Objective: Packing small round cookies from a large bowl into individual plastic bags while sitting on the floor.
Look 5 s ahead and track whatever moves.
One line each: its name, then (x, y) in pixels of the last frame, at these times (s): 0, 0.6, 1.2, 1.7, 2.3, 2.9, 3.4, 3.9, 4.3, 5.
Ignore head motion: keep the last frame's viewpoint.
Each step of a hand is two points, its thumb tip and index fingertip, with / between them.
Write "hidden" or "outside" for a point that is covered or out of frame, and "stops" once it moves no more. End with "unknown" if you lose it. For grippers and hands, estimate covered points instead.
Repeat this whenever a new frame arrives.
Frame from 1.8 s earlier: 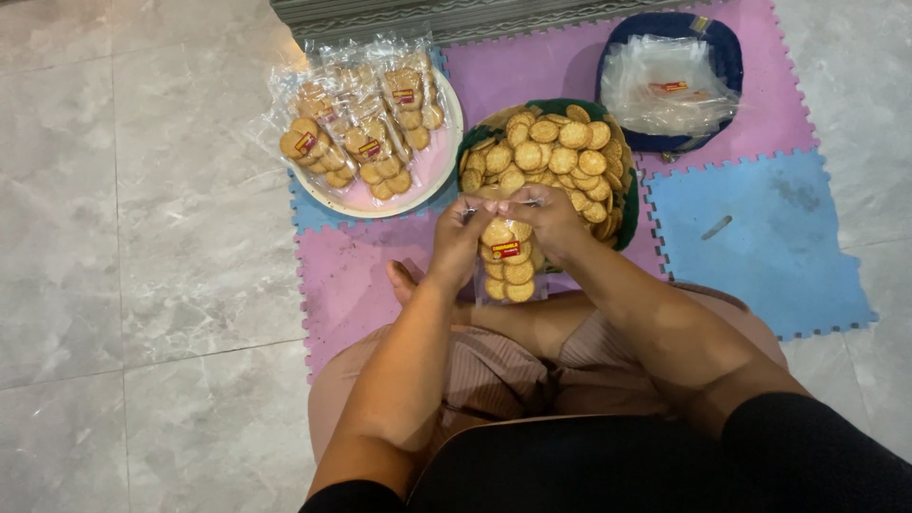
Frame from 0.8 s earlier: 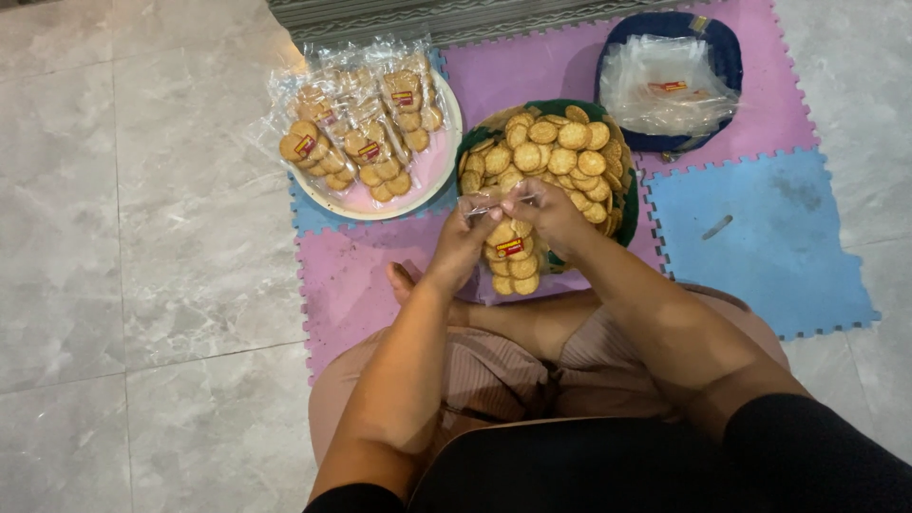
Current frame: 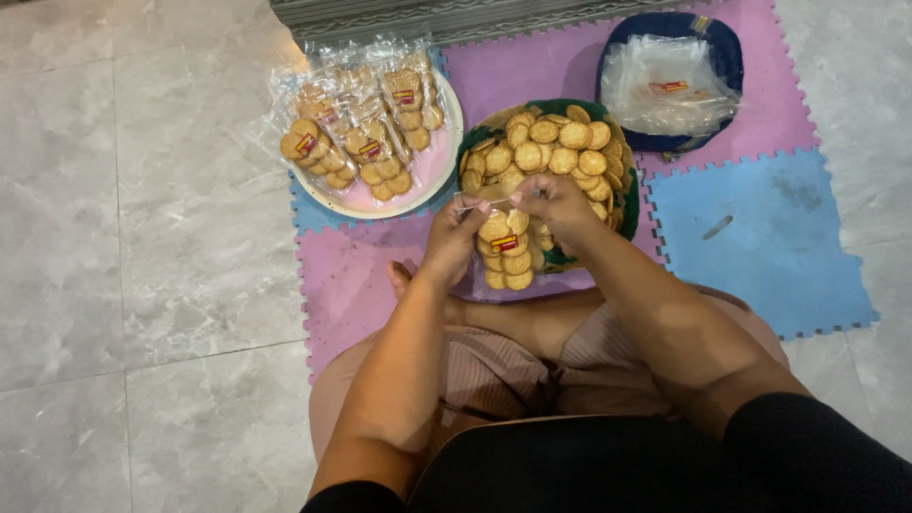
right hand: (512, 203)/(514, 197) (508, 205)/(512, 200) (501, 208)/(505, 205) (518, 193)/(532, 202) (500, 216)/(505, 205) (515, 193)/(526, 203) (507, 200)/(512, 192) (496, 210)/(503, 202) (513, 192)/(519, 195) (497, 212)/(499, 197)

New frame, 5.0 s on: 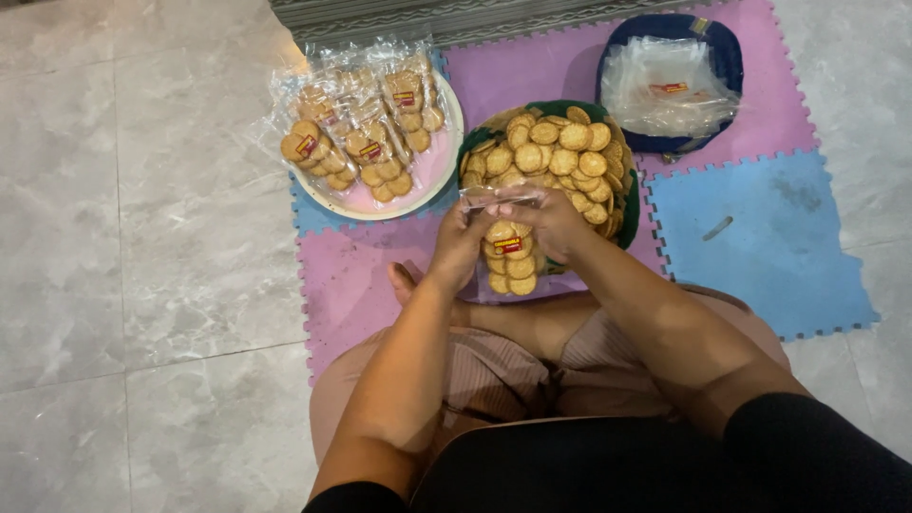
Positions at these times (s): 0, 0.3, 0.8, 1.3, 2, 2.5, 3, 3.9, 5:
clear bag full of cookies: (509, 247) (508, 250) (507, 242) (508, 247) (507, 245) (504, 238) (509, 242) (393, 147) (410, 153)
left hand: (495, 205)/(491, 203) (489, 206)/(490, 209) (471, 196)/(476, 201) (495, 211)/(492, 204) (481, 199)/(482, 205) (468, 195)/(467, 201) (487, 200)/(487, 201) (387, 170)/(375, 149) (403, 165)/(345, 118)
right hand: (498, 212)/(499, 197) (502, 210)/(503, 202) (516, 191)/(521, 194) (502, 210)/(504, 197) (510, 198)/(517, 195) (524, 182)/(532, 185) (514, 201)/(515, 198) (768, 90)/(766, 90) (699, 153)/(705, 124)

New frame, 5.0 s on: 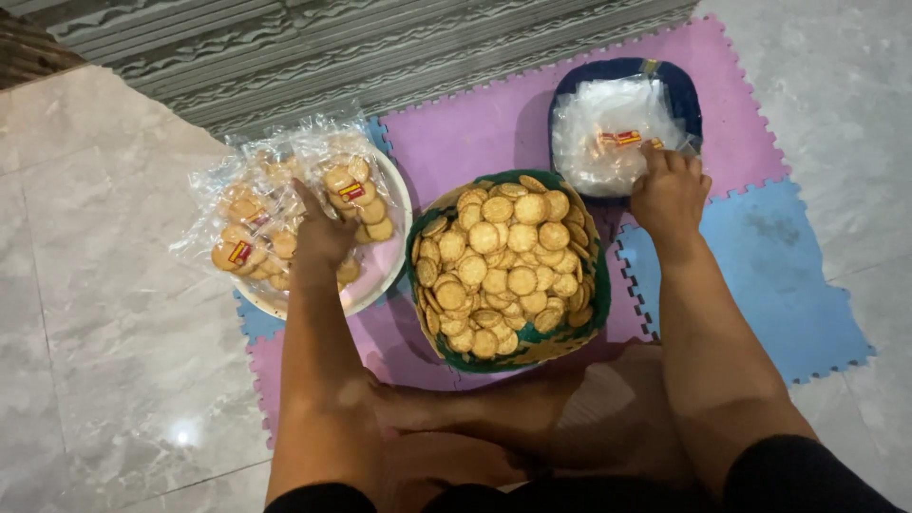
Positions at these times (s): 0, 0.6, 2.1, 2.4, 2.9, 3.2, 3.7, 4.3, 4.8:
clear plastic bag with red label: (630, 138) (622, 133) (481, 409) (464, 385) (419, 341) (415, 331) (444, 310) (458, 347) (471, 353)
small round cookie: hidden hidden hidden hidden hidden hidden hidden (512, 237) (488, 288)
left hand: (359, 222)/(294, 185) (376, 313)/(371, 283) (443, 360)/(500, 330) (475, 408)/(486, 362) (384, 320)/(427, 282) (379, 301)/(414, 278) (399, 281)/(425, 266) (434, 313)/(475, 294) (446, 302)/(491, 303)
right hand: (644, 177)/(646, 149) (666, 150)/(666, 139) (496, 368)/(491, 342) (489, 372)/(503, 363) (474, 268)/(478, 243) (529, 309)/(524, 300) (533, 316)/(530, 305) (525, 246)/(530, 216) (506, 284)/(500, 266)

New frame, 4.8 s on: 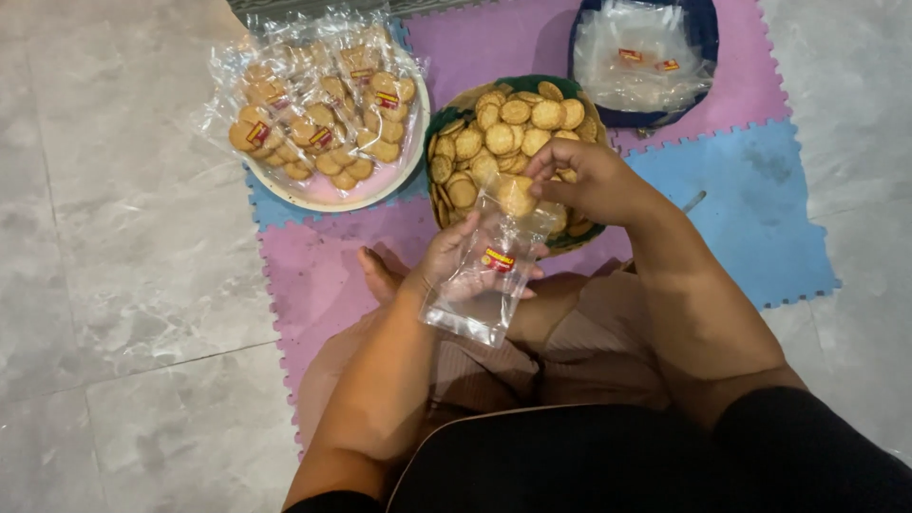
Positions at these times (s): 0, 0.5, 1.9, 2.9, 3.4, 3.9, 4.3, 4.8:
clear plastic bag with red label: (490, 264) (472, 248) (440, 234) (475, 259) (485, 163) stops
small round cookie: (516, 197) (470, 263) (438, 250) (462, 275) (461, 190) (454, 176) (451, 171) (450, 168)
small round cookie: hidden hidden (503, 181) (502, 225) (527, 153) (506, 178) (496, 178) (477, 186)
left hand: (470, 209)/(517, 213) (437, 192)/(498, 189) (386, 176)/(463, 173) (442, 195)/(511, 209) (466, 220)/(453, 180) (454, 197)/(454, 191) (450, 193)/(450, 193) (448, 190)/(450, 192)
right hand: (535, 193)/(531, 174) (540, 159)/(545, 159) (512, 181)/(506, 156) (500, 238)/(492, 220) (520, 169)/(529, 120) (521, 195)/(505, 160) (514, 197)/(504, 159) (513, 186)/(507, 172)

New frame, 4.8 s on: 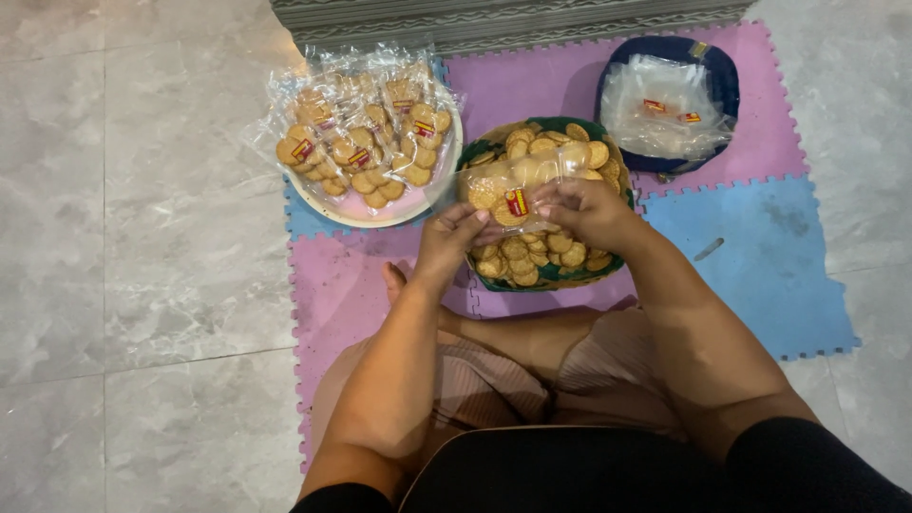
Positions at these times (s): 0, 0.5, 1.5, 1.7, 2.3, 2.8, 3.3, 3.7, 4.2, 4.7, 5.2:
clear plastic bag with red label: (522, 194) (532, 209) (521, 210) (520, 209) (518, 214) (534, 255) (524, 275) (530, 258) (517, 202) (508, 178) (500, 176)
small round cookie: (484, 192) (505, 209) (503, 199) (502, 201) (492, 202) (512, 252) (503, 281) (496, 284) (464, 204) (452, 194) (445, 192)
small round cookie: (509, 211) (526, 226) (511, 221) (509, 224) (504, 227) (529, 270) (528, 290) (519, 293) (478, 231) (468, 216) (461, 216)
left hand: (481, 213)/(482, 216) (440, 201)/(488, 205) (481, 214)/(486, 208) (477, 215)/(479, 210) (476, 212)/(475, 214) (452, 196)/(523, 228) (523, 278)/(525, 266) (521, 286)/(527, 273) (469, 216)/(471, 203) (457, 199)/(457, 186) (450, 196)/(452, 182)
right hand: (544, 214)/(539, 200) (579, 222)/(563, 204) (549, 230)/(542, 213) (547, 236)/(537, 211) (546, 239)/(531, 220) (586, 263)/(575, 263) (536, 247)/(538, 240) (539, 232)/(546, 223) (558, 167)/(555, 171) (633, 126)/(627, 129) (553, 218)/(561, 206)

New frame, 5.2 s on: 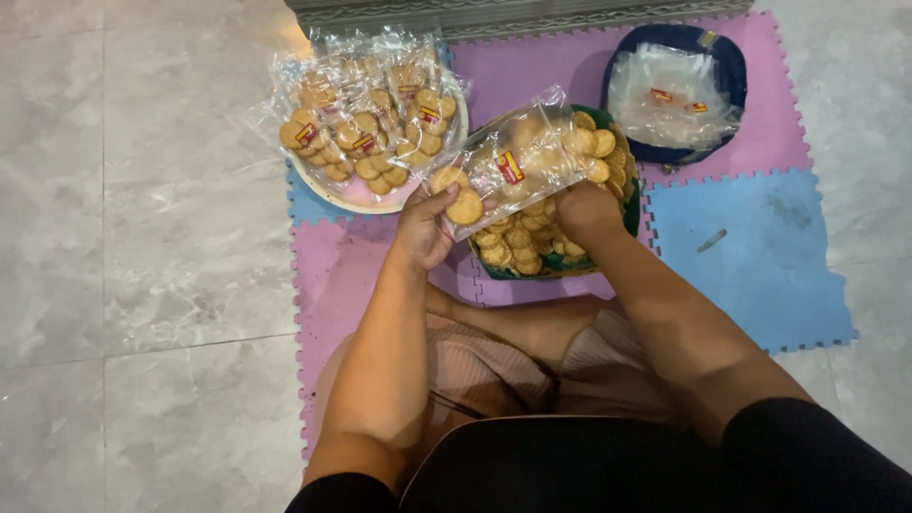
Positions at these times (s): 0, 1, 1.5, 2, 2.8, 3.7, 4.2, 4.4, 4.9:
clear plastic bag with red label: (504, 167) (481, 178) (490, 185) (493, 194) (507, 196) (517, 202) stops
small round cookie: (449, 182) (419, 186) (428, 187) (431, 191) (448, 196) (463, 206) (457, 204) (462, 206) (462, 210)
small round cookie: (465, 207) (432, 212) (438, 215) (441, 221) (459, 225) (476, 234) (474, 231) (480, 236) (476, 240)
small round cookie: hidden (596, 147) (575, 156) (562, 172) (539, 195) (505, 212) (500, 205) (504, 212) (497, 206)
left hand: (454, 186)/(456, 173) (425, 193)/(423, 182) (436, 194)/(433, 185) (436, 200)/(434, 188) (464, 202)/(457, 191) (493, 227)/(472, 197) (464, 193)/(472, 193) (479, 200)/(481, 199) (494, 225)/(476, 201)
right hand: (556, 210)/(565, 198) (611, 149)/(618, 132) (590, 155)/(599, 139) (575, 169)/(579, 151) (539, 213)/(546, 170) (534, 226)/(536, 209) (528, 221)/(528, 206) (520, 217)/(517, 209) (525, 217)/(526, 204)

